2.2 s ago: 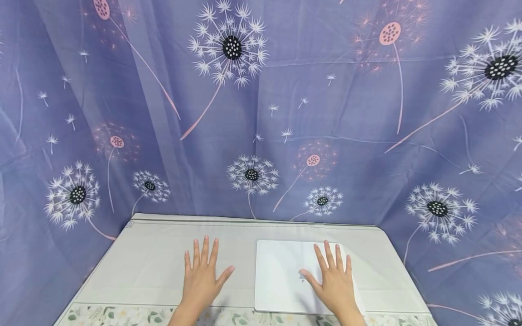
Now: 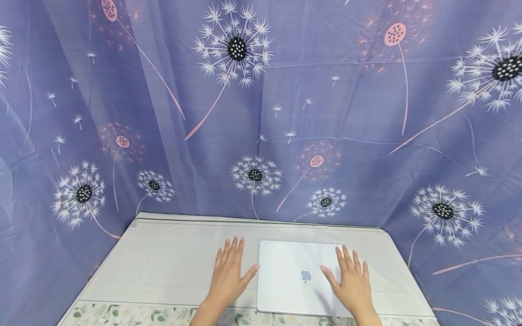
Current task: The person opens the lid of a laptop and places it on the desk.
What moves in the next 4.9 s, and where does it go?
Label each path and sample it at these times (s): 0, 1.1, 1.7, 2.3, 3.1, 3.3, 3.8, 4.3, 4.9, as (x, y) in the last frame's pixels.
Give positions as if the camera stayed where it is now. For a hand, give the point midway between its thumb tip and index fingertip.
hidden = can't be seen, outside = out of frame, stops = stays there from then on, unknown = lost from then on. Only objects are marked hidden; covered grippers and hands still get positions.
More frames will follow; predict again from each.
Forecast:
silver laptop: (306, 276) (306, 276) (306, 276) (306, 276) (290, 273) (287, 273) (278, 273) (268, 273) (260, 273)
left hand: (253, 252) (263, 259) (265, 266) (267, 269) (252, 266) unknown
right hand: (332, 258) (347, 268) (350, 275) (355, 276) (340, 271) (337, 271) (328, 270) (317, 270) (309, 271)

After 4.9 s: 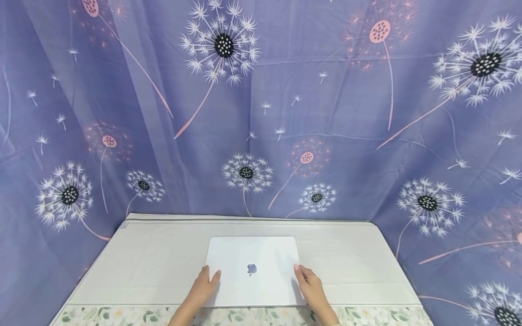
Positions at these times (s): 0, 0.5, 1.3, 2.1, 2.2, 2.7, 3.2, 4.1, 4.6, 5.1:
left hand: (215, 270) (214, 270) (213, 255) (221, 258) (221, 259) (221, 262) (219, 263) (216, 265) (216, 268) (216, 272)
right hand: (301, 266) (302, 265) (307, 254) (296, 256) (295, 256) (294, 258) (294, 259) (284, 262) (277, 267) (268, 275)

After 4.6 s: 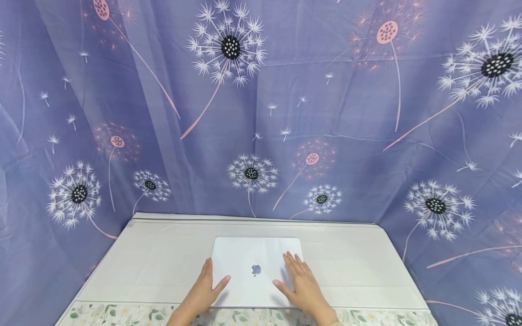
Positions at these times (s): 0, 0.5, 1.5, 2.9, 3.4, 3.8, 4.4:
left hand: (221, 268) (221, 272) (220, 283) (214, 288) stops
right hand: (282, 268) (272, 276) (262, 292) (261, 285) (263, 266) (263, 247) (264, 229)

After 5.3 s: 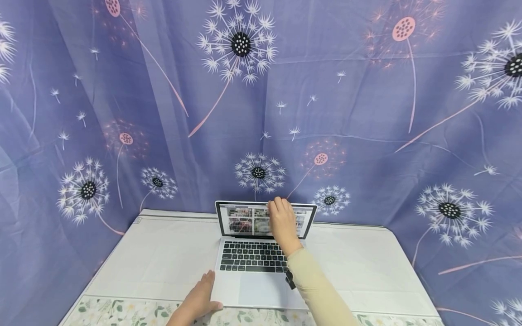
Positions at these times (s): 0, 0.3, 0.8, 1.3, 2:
right hand: (274, 206) (271, 199) (268, 192) (267, 192) (270, 202)

